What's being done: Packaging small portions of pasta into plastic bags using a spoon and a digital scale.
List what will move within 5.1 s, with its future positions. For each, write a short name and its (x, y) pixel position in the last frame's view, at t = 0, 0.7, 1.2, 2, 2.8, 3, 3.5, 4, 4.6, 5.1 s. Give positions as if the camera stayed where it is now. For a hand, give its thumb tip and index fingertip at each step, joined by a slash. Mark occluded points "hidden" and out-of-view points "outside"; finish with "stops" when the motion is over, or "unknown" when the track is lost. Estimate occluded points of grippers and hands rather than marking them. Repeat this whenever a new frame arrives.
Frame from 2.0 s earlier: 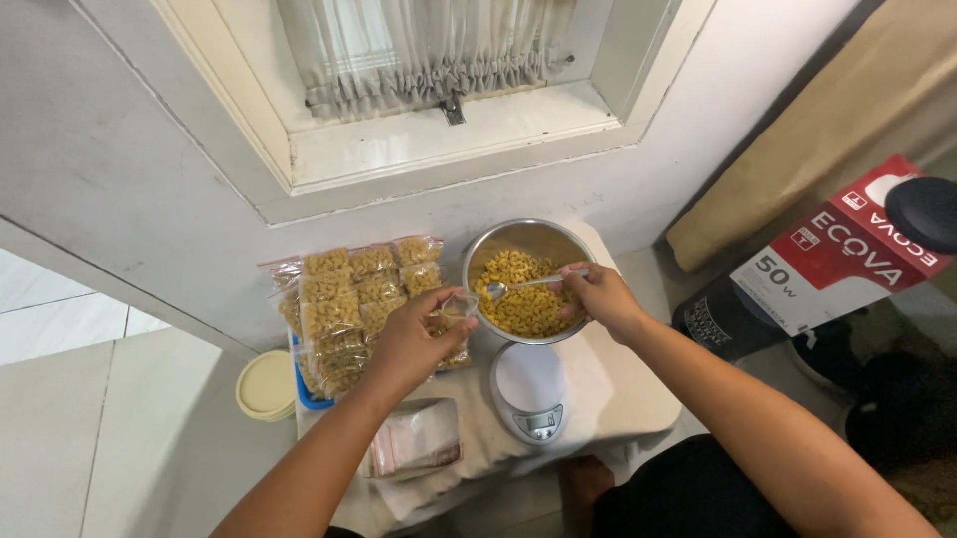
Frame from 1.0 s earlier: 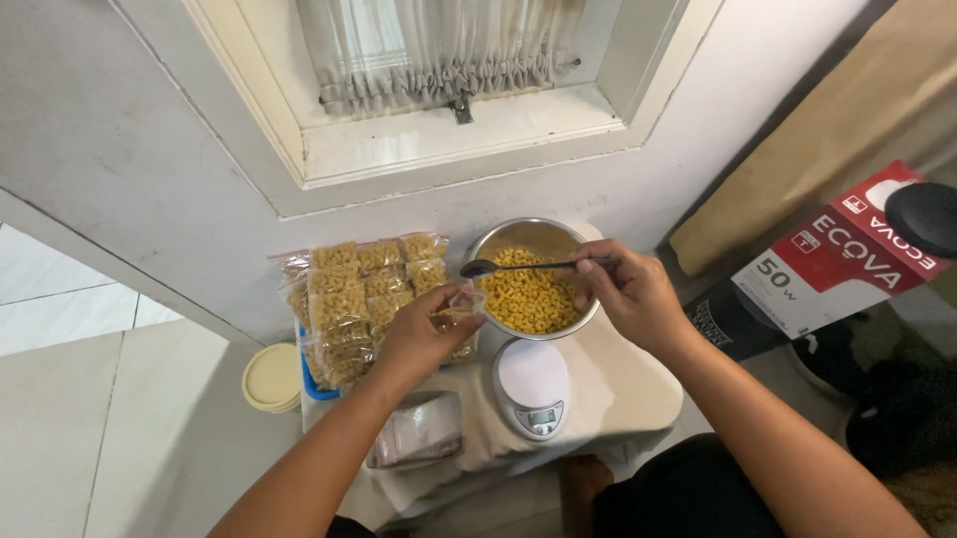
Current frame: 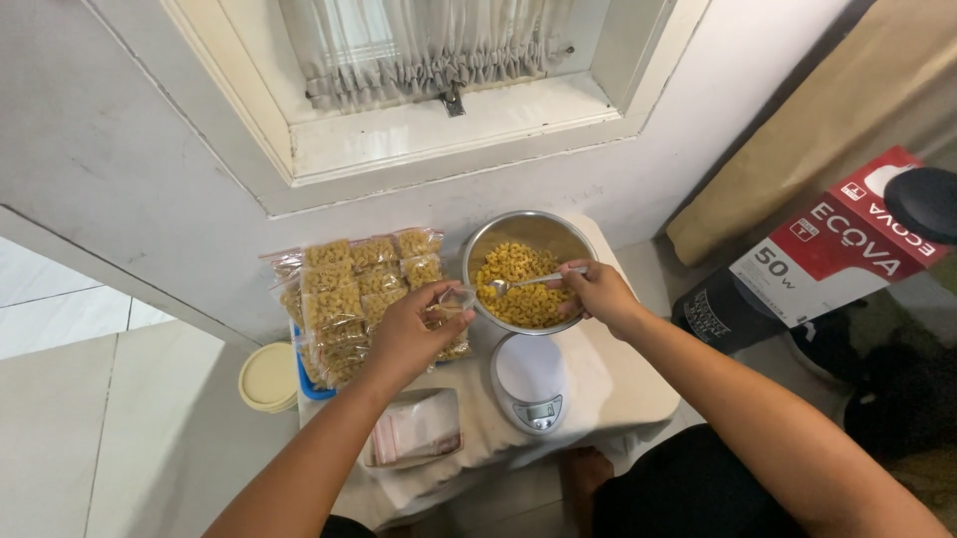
long metal spoon: (534, 279) (556, 252) (523, 270) (555, 269) (542, 273) (545, 263) (526, 270) (555, 257) (538, 281) (545, 262)
right hand: (568, 270)/(565, 272) (595, 242)/(589, 242) (561, 263)/(547, 260) (576, 265)/(574, 263) (577, 263)/(572, 265) (585, 252)/(576, 254) (565, 261)/(554, 259) (586, 252)/(581, 251) (570, 271)/(564, 275) (583, 252)/(576, 257)

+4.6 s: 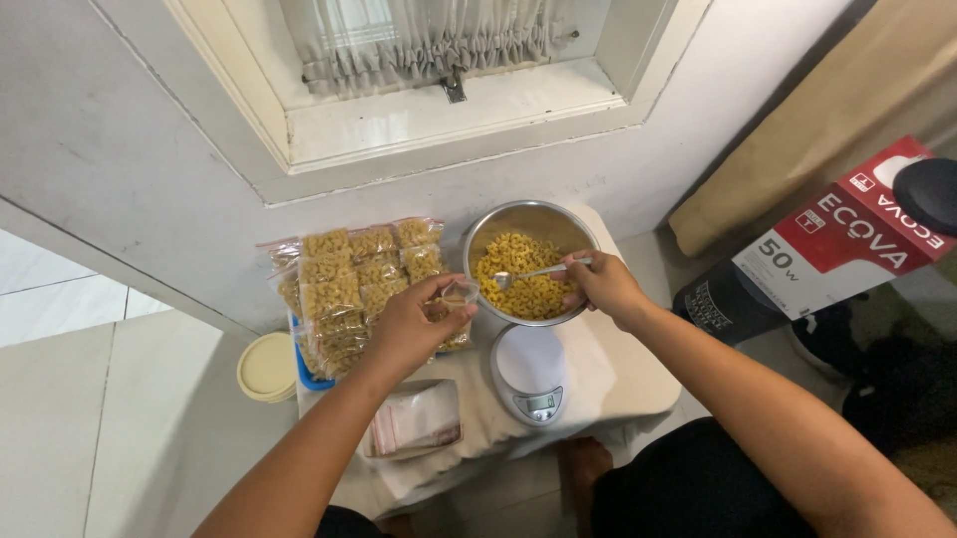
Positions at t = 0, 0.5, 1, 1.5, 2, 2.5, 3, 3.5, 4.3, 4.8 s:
long metal spoon: (540, 271) (547, 252) (536, 253) (554, 237) (542, 268) (540, 267) (553, 246) (529, 264) (539, 270) (538, 268)
right hand: (572, 261)/(566, 265) (586, 242)/(579, 246) (581, 241)/(567, 242) (594, 234)/(584, 231) (565, 262)/(559, 262) (574, 258)/(568, 260) (595, 235)/(584, 237) (573, 256)/(560, 253) (570, 265)/(566, 264) (573, 259)/(567, 262)

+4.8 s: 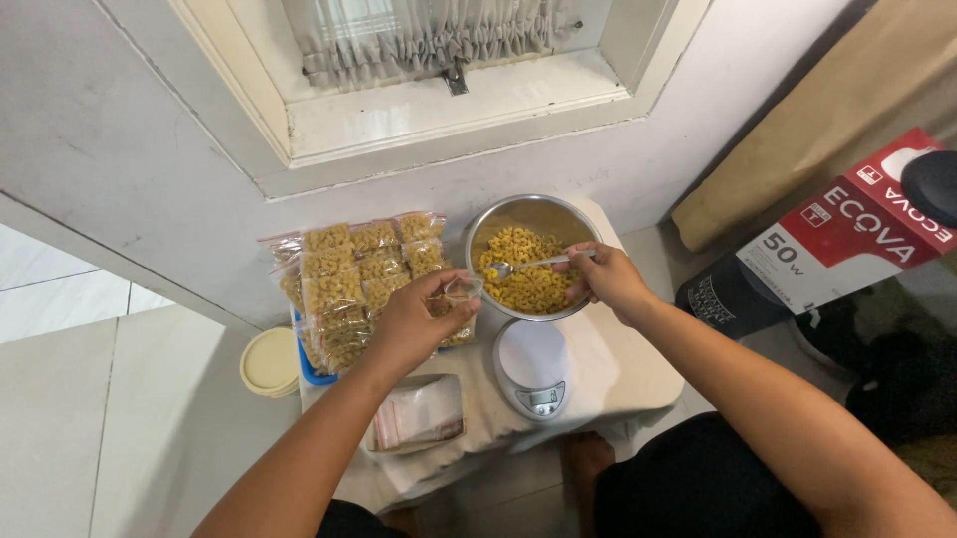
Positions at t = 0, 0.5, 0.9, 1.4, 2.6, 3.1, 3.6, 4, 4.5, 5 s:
long metal spoon: (540, 262) (552, 240) (529, 258) (553, 240) (540, 262) (548, 240) (548, 232) (547, 261) (541, 265) (553, 247)
right hand: (576, 252)/(570, 255) (596, 228)/(587, 230) (576, 249)/(564, 245) (588, 238)/(577, 234) (576, 252)/(570, 255) (601, 229)/(587, 227) (587, 233)/(575, 225) (573, 256)/(567, 255) (573, 256)/(569, 257) (592, 235)/(583, 238)

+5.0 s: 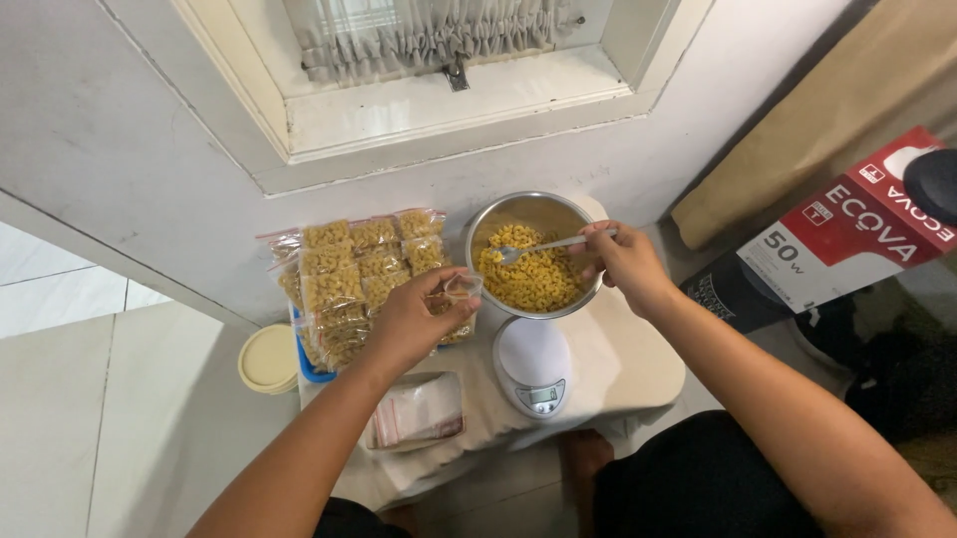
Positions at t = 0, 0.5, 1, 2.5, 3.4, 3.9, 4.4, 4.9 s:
long metal spoon: (553, 244) (541, 247) (555, 227) (557, 237) (556, 237) (543, 261) (542, 258) (555, 236)
right hand: (592, 232)/(583, 235) (589, 233)/(574, 233) (592, 225)/(582, 220) (599, 228)/(591, 228) (595, 232)/(584, 229) (574, 256)/(567, 256) (577, 250)/(570, 252) (598, 227)/(587, 226)

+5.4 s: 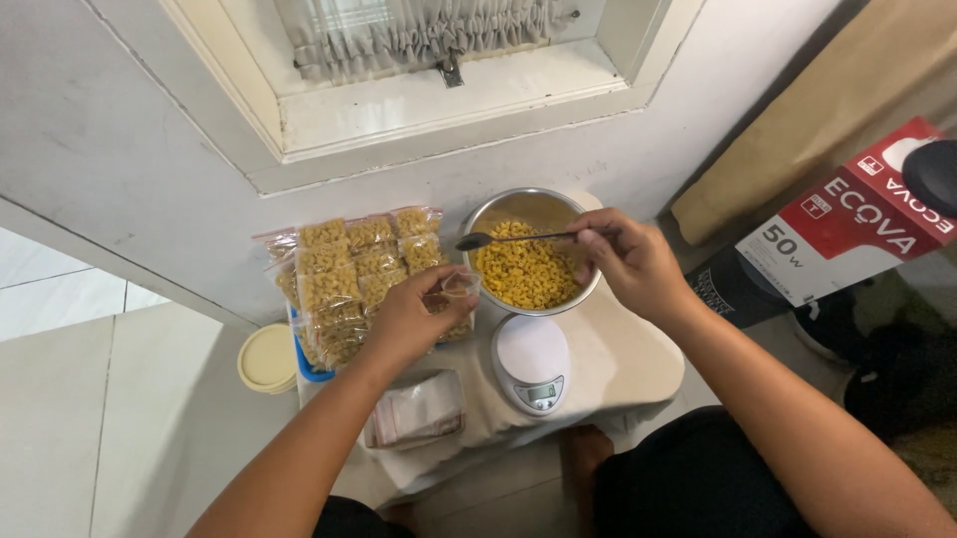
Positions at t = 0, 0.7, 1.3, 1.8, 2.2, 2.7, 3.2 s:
long metal spoon: (535, 236) (538, 258) (541, 252) (549, 234) (543, 226) (540, 254) (531, 258)
right hand: (579, 234)/(568, 228) (568, 252)/(561, 252) (575, 241)/(569, 244) (598, 220)/(583, 223) (586, 226)/(572, 221) (566, 248)/(558, 251) (563, 252)/(556, 253)

